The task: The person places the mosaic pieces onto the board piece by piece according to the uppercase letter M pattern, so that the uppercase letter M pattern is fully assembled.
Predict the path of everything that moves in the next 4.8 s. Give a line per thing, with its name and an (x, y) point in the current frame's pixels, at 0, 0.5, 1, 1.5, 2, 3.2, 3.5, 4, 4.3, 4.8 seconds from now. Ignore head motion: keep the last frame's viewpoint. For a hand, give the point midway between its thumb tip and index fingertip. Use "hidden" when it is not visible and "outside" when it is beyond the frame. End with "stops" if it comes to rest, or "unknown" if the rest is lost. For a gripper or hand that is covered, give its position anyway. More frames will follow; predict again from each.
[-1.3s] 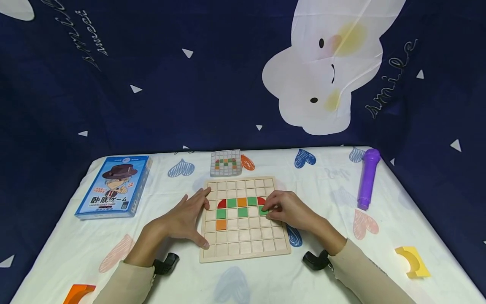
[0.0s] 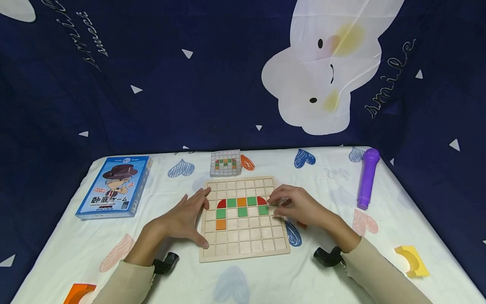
orange square mosaic tile: (302, 225) (302, 225) (302, 222) (302, 222) (301, 220) (272, 217) (268, 219) (266, 221) stops
right hand: (266, 210) (286, 216) (295, 225) (295, 227) (294, 224) (269, 221) (265, 223) (262, 225) stops

